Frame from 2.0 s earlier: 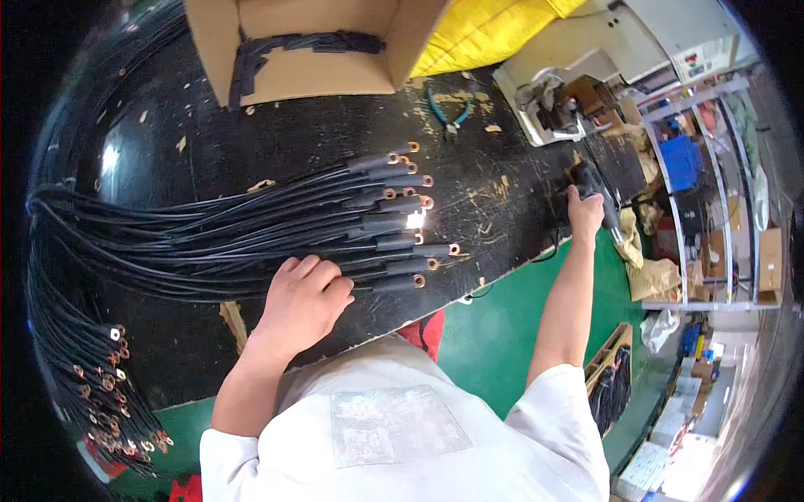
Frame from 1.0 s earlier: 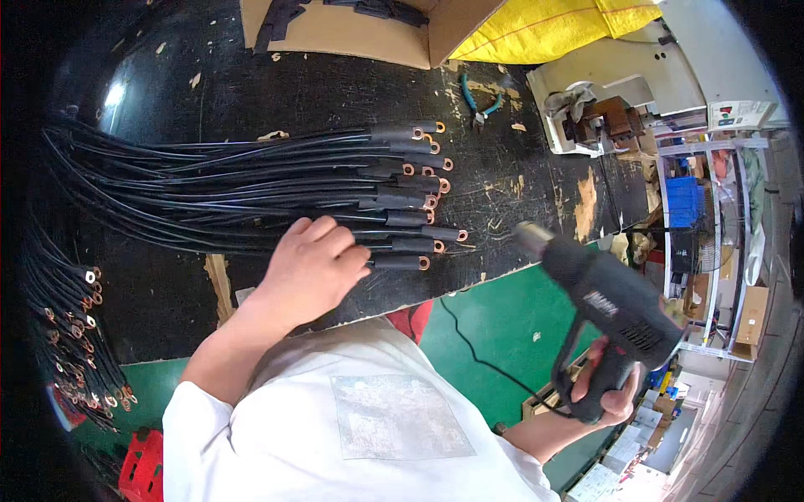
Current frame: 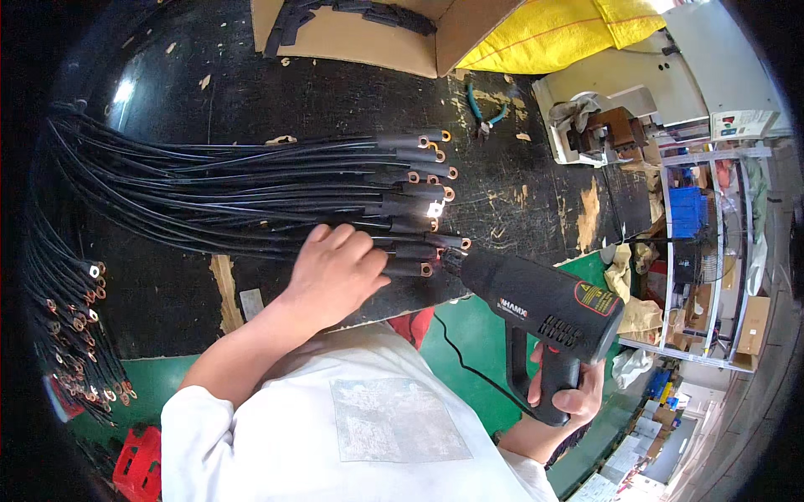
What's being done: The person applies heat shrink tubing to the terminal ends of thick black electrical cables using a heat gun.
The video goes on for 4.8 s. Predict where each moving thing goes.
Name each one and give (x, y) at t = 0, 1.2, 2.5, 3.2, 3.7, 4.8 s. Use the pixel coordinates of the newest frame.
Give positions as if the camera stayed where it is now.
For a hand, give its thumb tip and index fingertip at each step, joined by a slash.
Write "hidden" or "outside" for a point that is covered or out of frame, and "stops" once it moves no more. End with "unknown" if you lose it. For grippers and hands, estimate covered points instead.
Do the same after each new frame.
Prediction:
black heat gun: (549, 314) (520, 290) (543, 288) (525, 290) (512, 294) (551, 284)
left hand: (381, 284)/(376, 265) (288, 343)/(276, 300) (276, 337)/(270, 312) (282, 338)/(270, 312) (280, 338)/(274, 313) (277, 338)/(275, 326)
right hand: (561, 400)/(551, 339) (559, 379)/(542, 308) (570, 374)/(562, 309) (563, 378)/(545, 312) (551, 380)/(534, 312) (573, 378)/(562, 323)

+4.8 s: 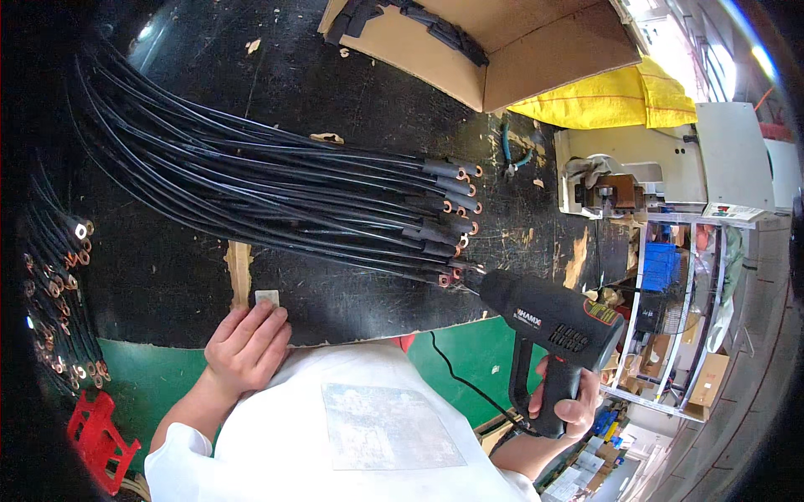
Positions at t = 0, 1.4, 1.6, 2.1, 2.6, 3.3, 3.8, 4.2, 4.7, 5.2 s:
right hand: (564, 405)/(554, 359) (566, 391)/(556, 352) (567, 394)/(553, 354) (567, 397)/(547, 358) (561, 394)/(544, 358) (558, 401)/(538, 358) (559, 394)/(549, 353) (565, 402)/(544, 363) stops

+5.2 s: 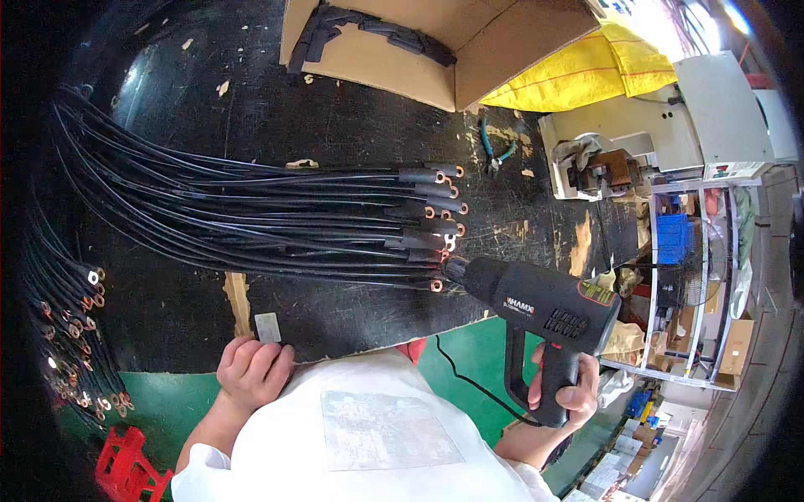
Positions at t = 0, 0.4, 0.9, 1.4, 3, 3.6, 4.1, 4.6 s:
black heat gun: (546, 312) (547, 312) (530, 309) (534, 309) (543, 306) (542, 305) (545, 318) (539, 325)
left hand: (285, 358)/(287, 349) (283, 357)/(287, 350) (284, 358)/(288, 349) (283, 359)/(288, 350) (283, 360)/(287, 351) (310, 335)/(302, 314) (346, 281)/(346, 251) (345, 292)/(340, 272)
right hand: (567, 395)/(545, 353) (568, 393)/(545, 352) (559, 395)/(536, 339) (560, 396)/(539, 345) (559, 388)/(541, 344) (558, 388)/(542, 341) (557, 399)/(541, 350) (554, 405)/(536, 358)

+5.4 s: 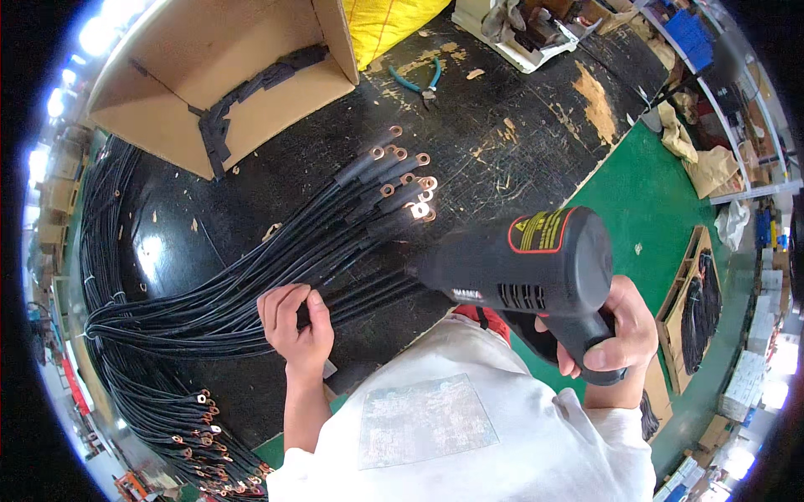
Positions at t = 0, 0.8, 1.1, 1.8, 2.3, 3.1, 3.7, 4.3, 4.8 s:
black heat gun: (528, 276) (574, 259) (564, 259) (558, 247) (540, 246) (532, 244) (513, 250) (496, 256) (488, 262)
left hand: (312, 293)/(307, 290) (324, 290)/(307, 265) (334, 292)/(329, 279) (332, 289)/(330, 283) (329, 297)/(324, 291) (322, 301)/(318, 300) (319, 303)/(315, 301) stops
right hand: (597, 364)/(550, 308) (627, 358)/(590, 291) (623, 356)/(582, 289) (620, 345)/(577, 279) (606, 348)/(566, 284) (602, 343)/(563, 277) (585, 347)/(544, 284) (577, 355)/(529, 287) (571, 360)/(522, 294)

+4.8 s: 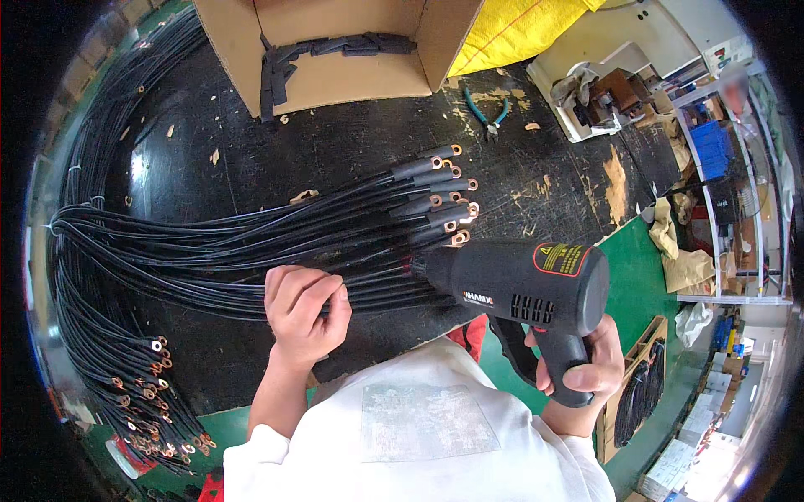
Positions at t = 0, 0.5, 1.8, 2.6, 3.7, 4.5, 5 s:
black heat gun: (525, 292) (528, 299) (556, 270) (571, 269) (556, 298) (545, 300) (541, 300)
left hand: (337, 287)/(337, 283) (337, 287)/(337, 282) (339, 284)/(340, 280) (380, 299)/(378, 275) (356, 284)/(351, 269) (348, 282)/(347, 273) (346, 281)/(346, 273)
right hand: (578, 384)/(542, 326) (579, 388)/(543, 333) (591, 365)/(562, 308) (607, 358)/(582, 302) (601, 380)/(569, 330) (593, 386)/(562, 331) (590, 385)/(557, 332)

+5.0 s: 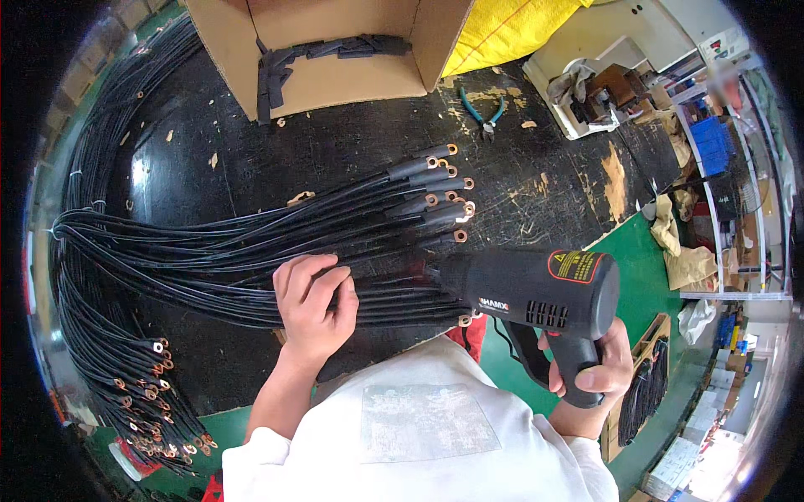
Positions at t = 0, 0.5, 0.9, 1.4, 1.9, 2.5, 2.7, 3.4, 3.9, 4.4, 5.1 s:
black heat gun: (538, 297) (553, 302) (552, 315) (566, 313) (595, 319) (573, 276) (566, 275) (552, 277) (545, 283) (565, 269) (574, 266)
left hand: (343, 281)/(342, 273) (345, 281)/(344, 273) (345, 281)/(346, 274) (341, 278)/(340, 270) (339, 275)/(338, 265) (373, 289)/(362, 278) (373, 287)/(363, 274) (346, 280)/(339, 267) (332, 277)/(327, 260) (365, 285)/(362, 255) (357, 278)/(346, 247)
right hand: (588, 384)/(554, 330) (594, 386)/(567, 331) (601, 393)/(569, 339) (616, 397)/(584, 346) (630, 399)/(607, 345) (614, 367)/(586, 310) (608, 368)/(576, 310) (596, 368)/(567, 312) (592, 372)/(563, 321) (606, 357)/(577, 305) (611, 350)/(584, 306)

